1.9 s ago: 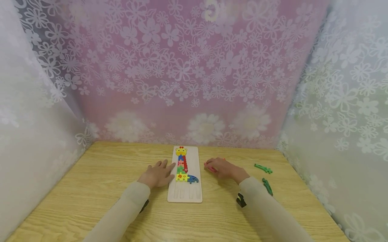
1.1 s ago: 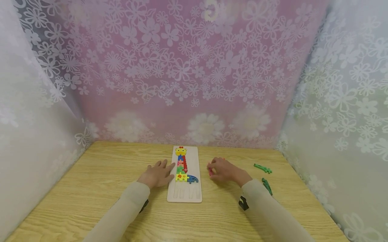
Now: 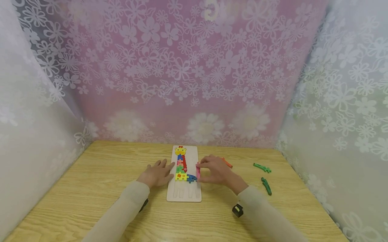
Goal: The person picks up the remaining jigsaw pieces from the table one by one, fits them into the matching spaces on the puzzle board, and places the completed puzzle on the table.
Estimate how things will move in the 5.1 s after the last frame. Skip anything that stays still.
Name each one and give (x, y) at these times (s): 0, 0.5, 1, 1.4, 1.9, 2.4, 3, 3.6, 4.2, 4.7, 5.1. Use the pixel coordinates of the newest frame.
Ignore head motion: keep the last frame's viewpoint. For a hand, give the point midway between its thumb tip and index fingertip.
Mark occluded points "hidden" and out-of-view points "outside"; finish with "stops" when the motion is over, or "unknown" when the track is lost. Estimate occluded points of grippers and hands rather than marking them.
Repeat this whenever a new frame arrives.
pink leg puzzle piece: (198, 172) (191, 175) (186, 179) (183, 182) (180, 185) (177, 187) stops
right hand: (201, 173) (194, 176) (188, 179) (185, 184) (182, 186) (180, 188) stops

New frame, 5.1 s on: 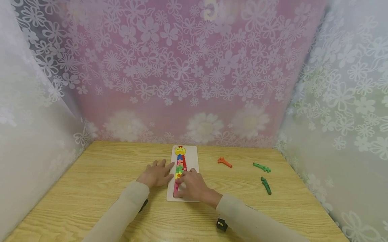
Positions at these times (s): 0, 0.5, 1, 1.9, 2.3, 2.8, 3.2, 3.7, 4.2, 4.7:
light green leg puzzle piece: (262, 167) (262, 167) (262, 167) (262, 167) (259, 166) (255, 165) (248, 168) (247, 170) (245, 171) (237, 170)
right hand: (178, 189) (182, 188) (197, 180) (230, 168) (250, 164) (258, 167) (250, 169) (248, 169) (245, 171) (239, 171)

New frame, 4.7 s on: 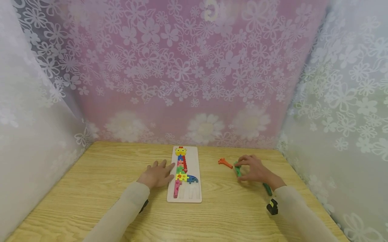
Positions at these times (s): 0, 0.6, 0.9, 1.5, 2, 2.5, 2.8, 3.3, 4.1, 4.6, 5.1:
light green leg puzzle piece: (238, 171) (227, 171) (219, 171) (208, 176) (205, 179) (202, 180) (201, 181) (197, 184) (185, 188) stops
right hand: (240, 172) (228, 171) (220, 171) (210, 176) (207, 180) (204, 182) (203, 182) (198, 185) (186, 189) stops

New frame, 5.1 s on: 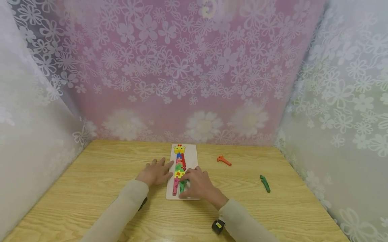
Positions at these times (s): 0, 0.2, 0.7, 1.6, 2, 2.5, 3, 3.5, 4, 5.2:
orange leg puzzle piece: (224, 161) (224, 161) (224, 161) (224, 161) (224, 161) (224, 161) (221, 162) (222, 161) (221, 164) (211, 171)
right hand: (183, 189) (183, 188) (182, 188) (183, 188) (185, 186) (209, 170) (222, 163) (223, 162) (223, 165) (214, 171)

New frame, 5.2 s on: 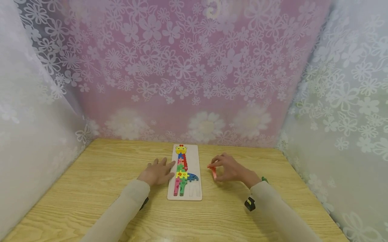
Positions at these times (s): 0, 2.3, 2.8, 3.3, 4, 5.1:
orange leg puzzle piece: (213, 172) (194, 186) (192, 186) stops
right hand: (215, 172) (195, 186) stops

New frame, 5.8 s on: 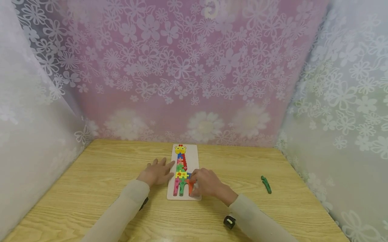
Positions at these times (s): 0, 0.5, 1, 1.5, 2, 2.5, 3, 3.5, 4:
dark green leg puzzle piece: (267, 184) (267, 184) (267, 184) (267, 184) (267, 184) (267, 186) (265, 185) (256, 182) (237, 179)
right hand: (193, 189) (196, 186) (210, 181) (230, 179) (254, 184) (269, 186) (266, 188) (258, 184) (240, 181)

